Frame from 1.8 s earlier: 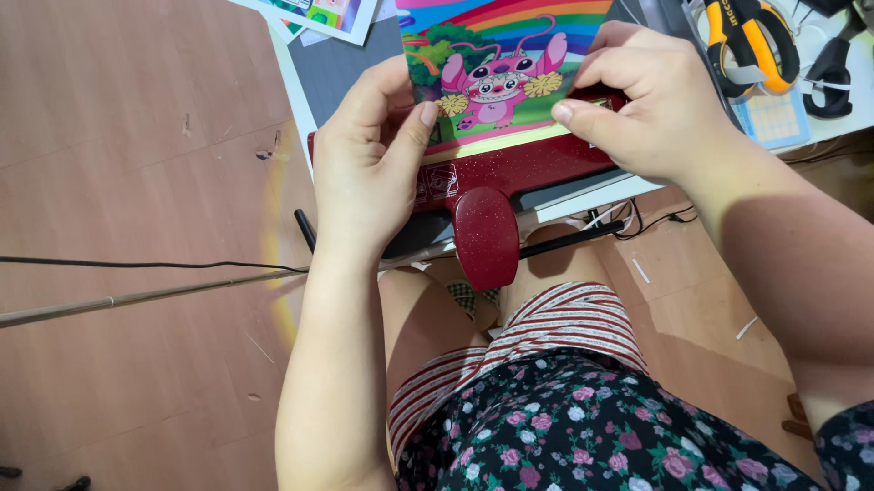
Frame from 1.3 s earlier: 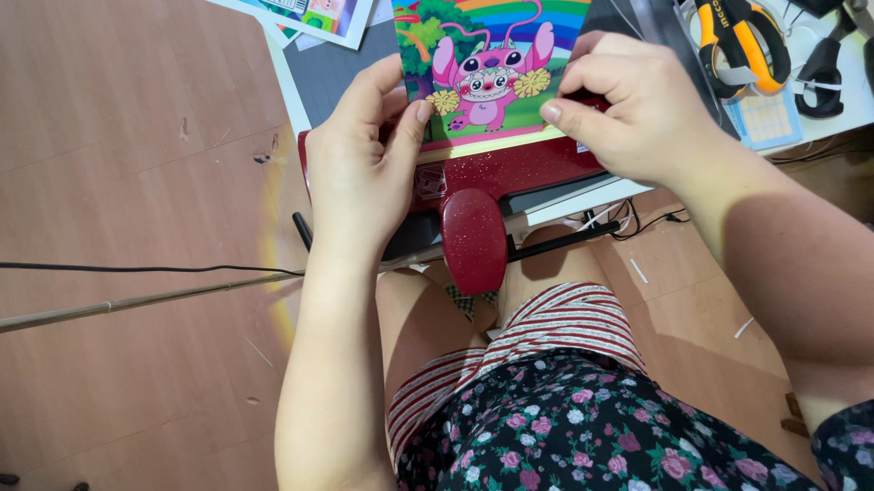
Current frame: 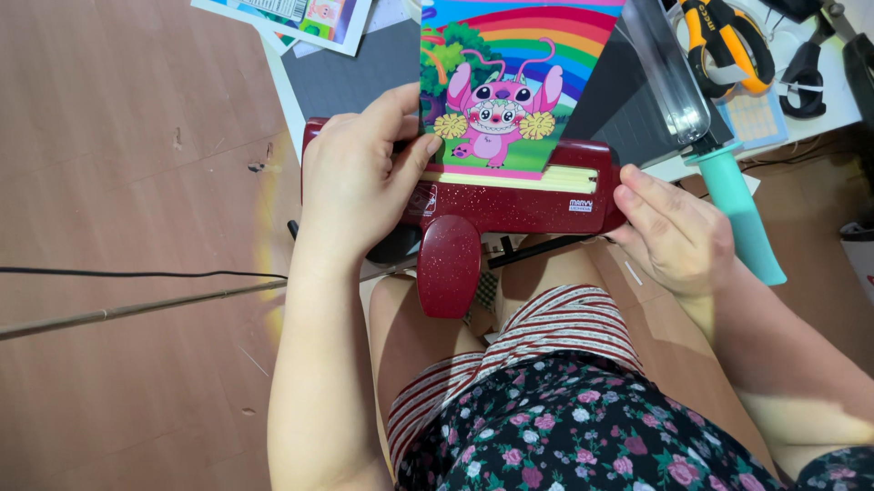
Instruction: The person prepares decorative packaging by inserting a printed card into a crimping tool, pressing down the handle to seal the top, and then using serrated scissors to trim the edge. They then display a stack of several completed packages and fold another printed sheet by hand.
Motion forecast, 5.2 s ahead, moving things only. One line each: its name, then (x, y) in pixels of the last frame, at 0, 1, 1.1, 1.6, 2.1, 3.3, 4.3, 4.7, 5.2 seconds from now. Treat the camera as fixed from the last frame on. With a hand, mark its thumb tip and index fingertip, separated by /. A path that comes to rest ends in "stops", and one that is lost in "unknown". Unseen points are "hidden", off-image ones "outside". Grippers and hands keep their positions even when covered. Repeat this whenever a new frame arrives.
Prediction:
colorful pink cartoon paper packet: (505, 79) (511, 80) (515, 85) (511, 105) (519, 108) (534, 92) (510, 62) (573, 100) (522, 205)
dark red paper crimper: (459, 194) (452, 192) (453, 193) (451, 194) (452, 198) (468, 190) (476, 173) (466, 160) (466, 160)
left hand: (425, 141)/(430, 92) (353, 130)/(361, 111) (353, 130)/(362, 111) (353, 129)/(360, 113) (360, 124)/(364, 114) (374, 114)/(382, 103) (472, 123)/(434, 96) (460, 104)/(456, 73) (511, 168)/(508, 109)
right hand: (609, 231)/(619, 191) (611, 270)/(613, 183) (625, 267)/(610, 184) (655, 214)/(606, 212) (626, 197)/(608, 189) (645, 192)/(624, 201) (634, 186)/(632, 164) (664, 212)/(692, 185) (587, 240)/(584, 196)

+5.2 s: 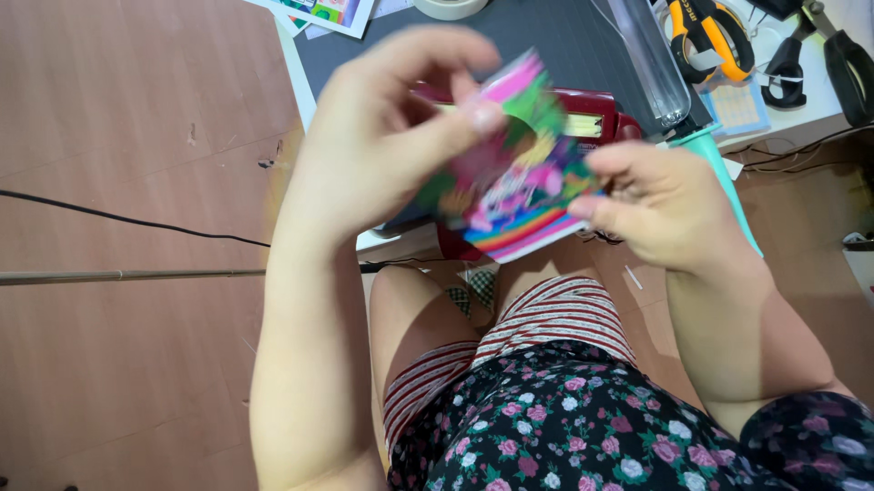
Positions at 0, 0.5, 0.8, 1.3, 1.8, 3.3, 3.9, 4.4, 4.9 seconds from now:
colorful pink cartoon paper packet: (512, 166) (560, 74) (565, 33) (535, 20) (526, 27) (552, 54) (549, 64) (548, 72) (541, 80)
dark red paper crimper: (584, 116) (584, 116) (584, 116) (584, 116) (584, 116) (473, 140) (460, 150) (453, 151) (459, 145)
left hand: (497, 114)/(496, 63) (504, 181)/(509, 166) (502, 145)/(500, 143) (419, 18)/(443, 19) (438, 38)/(450, 25) (471, 112)/(437, 112) (426, 93)/(433, 93) stops
right hand: (575, 210)/(573, 169) (598, 162)/(634, 95) (611, 124)/(663, 25) (544, 96)/(562, 59) (536, 97)/(552, 59) (629, 140)/(603, 200) (578, 240)/(620, 190) (601, 257)/(616, 188) (621, 211)/(609, 199)

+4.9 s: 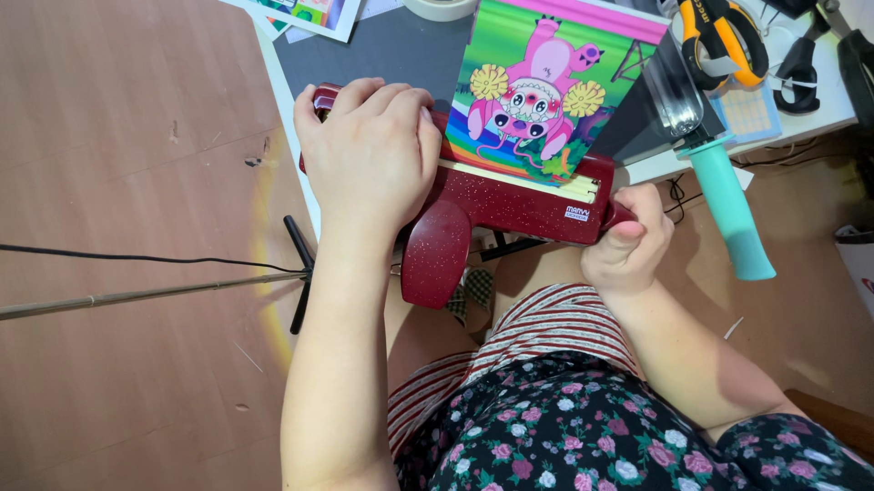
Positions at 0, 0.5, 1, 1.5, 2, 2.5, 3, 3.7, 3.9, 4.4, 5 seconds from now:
colorful pink cartoon paper packet: (544, 90) (542, 85) (548, 88) (539, 88) (541, 77) (519, 28) (491, 29) (429, 203) (437, 233) (449, 271) (462, 278)
dark red paper crimper: (459, 180) (458, 183) (460, 186) (460, 184) (457, 180) (468, 149) (456, 142) stops
black-handled serrated scissors: (833, 14) (833, 14) (833, 14) (833, 14) (833, 14) (833, 14) (833, 14) (827, 13) (830, 15) (803, 14) (869, 169)
left hand: (419, 112)/(427, 106) (415, 103)/(425, 105) (414, 107)/(430, 110) (410, 103)/(426, 107) (411, 97)/(424, 107) (423, 22)/(433, 28) outside/(405, 22) (482, 275)/(465, 208) (491, 297)/(474, 236) (507, 330)/(501, 258) (528, 332)/(527, 272)
right hand: (631, 235)/(614, 215) (632, 201)/(616, 195) (599, 253)/(625, 192) (632, 186)/(615, 198) (612, 213)/(617, 213) (622, 158)/(623, 146) outside (828, 58)/(859, 47) (811, 64)/(855, 71) (777, 48)/(828, 29) (793, 251)/(767, 196)

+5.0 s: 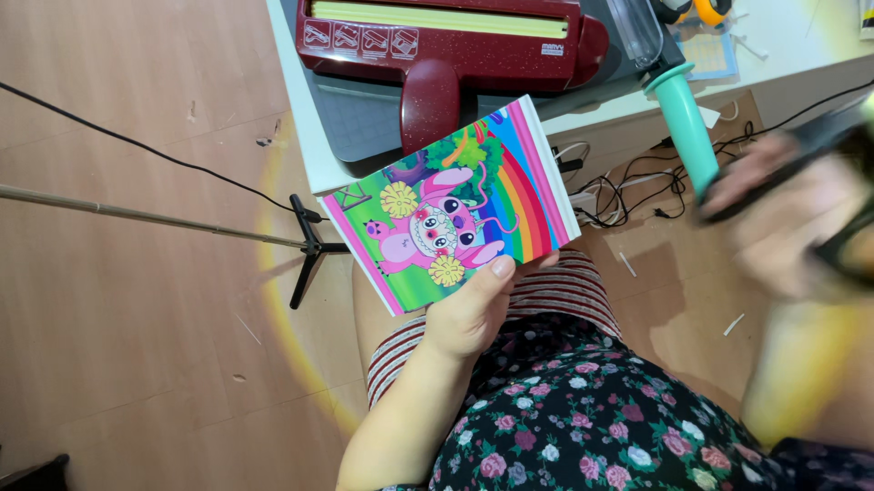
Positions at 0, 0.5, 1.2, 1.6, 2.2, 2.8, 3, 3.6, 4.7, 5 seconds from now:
colorful pink cartoon paper packet: (451, 210) (432, 218) (455, 216) (458, 215) (458, 219) (453, 216) (452, 215) (452, 214) (484, 242) (482, 245)
black-handled serrated scissors: (840, 136) (559, 266) (571, 272) (575, 273) (568, 265) (562, 254) (560, 253) (556, 251) (578, 262) (577, 267)
left hand: (507, 258)/(511, 210) (496, 255)/(542, 251) (515, 252)/(545, 235) (533, 282)/(550, 270) (532, 266)/(557, 259) (514, 251)/(545, 251) (515, 250)/(543, 248) (521, 259)/(545, 253) (554, 284)/(561, 263) (553, 285)/(560, 261)
right hand: (771, 218)/(748, 167) (639, 404)/(537, 321) (636, 407)/(555, 274) (600, 394)/(552, 299) (575, 375)/(560, 323) (561, 368)/(562, 331) (560, 365)/(563, 330) (553, 345)/(561, 324) (591, 359)/(547, 296) (591, 362)/(553, 292)

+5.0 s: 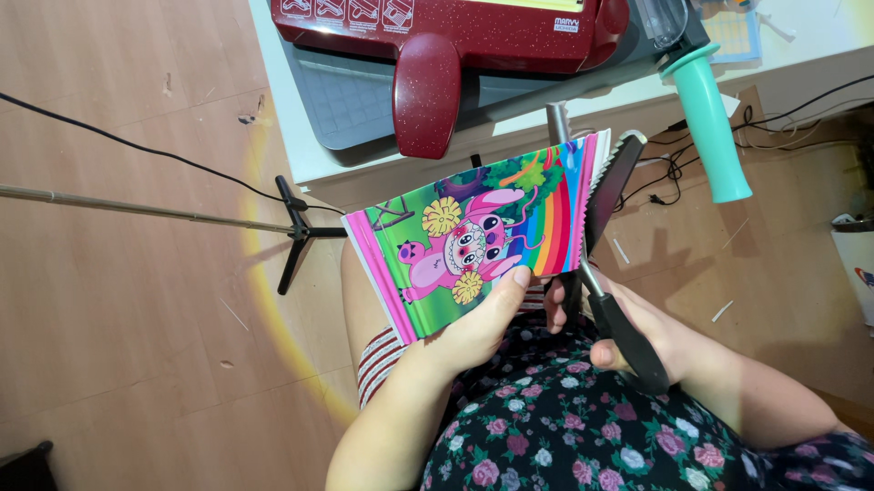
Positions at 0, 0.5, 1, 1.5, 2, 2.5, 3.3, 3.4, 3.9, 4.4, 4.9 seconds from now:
colorful pink cartoon paper packet: (478, 237) (476, 236) (481, 237) (483, 232) (474, 213) (519, 275) (499, 245) (483, 228) (399, 188) (422, 201) (430, 200)
black-handled serrated scissors: (580, 263) (580, 267) (581, 267) (586, 261) (612, 211) (727, 154) (669, 174) (655, 179) (540, 259) (541, 256) (548, 255)
left hand: (554, 281)/(560, 255) (553, 283)/(560, 253) (554, 279)/(558, 250) (553, 273)/(558, 246) (503, 260)/(508, 237) (465, 248)/(473, 226) (531, 319)/(535, 275) (513, 267)/(538, 275) (494, 234)/(517, 229) (518, 253)/(523, 232) (518, 244)/(530, 218)
right hand: (591, 361)/(551, 286) (577, 357)/(556, 307) (566, 350)/(559, 310) (560, 338)/(564, 309) (637, 339)/(544, 235) (692, 304)/(618, 219) (610, 327)/(573, 209) (644, 331)/(574, 208) (604, 399)/(519, 265) (597, 404)/(543, 252) (560, 387)/(533, 254)

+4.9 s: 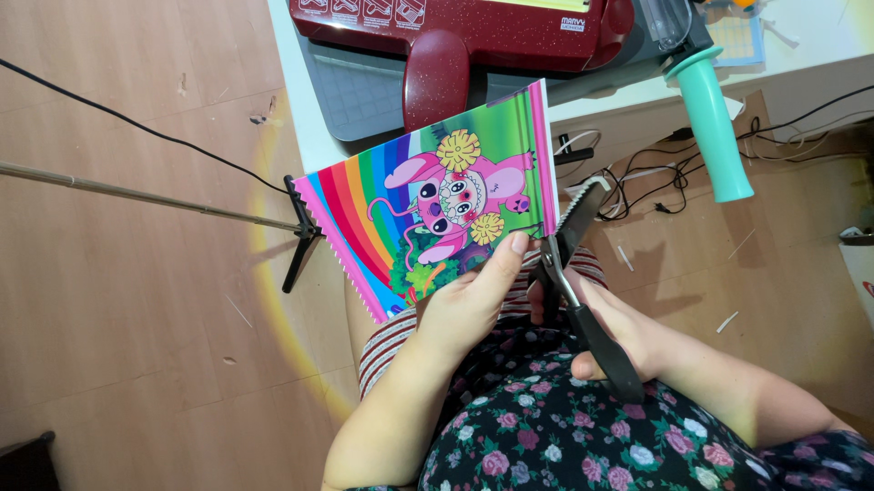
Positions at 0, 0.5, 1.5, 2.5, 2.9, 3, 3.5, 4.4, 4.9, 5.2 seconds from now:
colorful pink cartoon paper packet: (437, 199) (434, 198) (440, 205) (487, 234) (480, 238) (479, 237) (485, 238) (484, 228) (468, 197) (448, 129)
black-handled serrated scissors: (552, 256) (551, 253) (555, 247) (581, 262) (581, 264) (580, 264) (585, 268) (612, 235) (852, 195) hidden
left hand: (522, 243)/(534, 220) (531, 255)/(536, 228) (526, 241)/(534, 211) (547, 266)/(552, 252) (543, 270)/(551, 242) (543, 273)/(552, 239) (548, 269)/(559, 246) (575, 255)/(564, 252) (512, 251)/(525, 256) (436, 225)/(412, 197)
right hand: (561, 386)/(537, 256) (554, 368)/(538, 308) (538, 345)/(551, 310) (590, 362)/(593, 325) (585, 350)/(549, 278) (584, 349)/(540, 265) (550, 350)/(537, 265) (576, 334)/(566, 278) (785, 317)/(752, 240) unknown

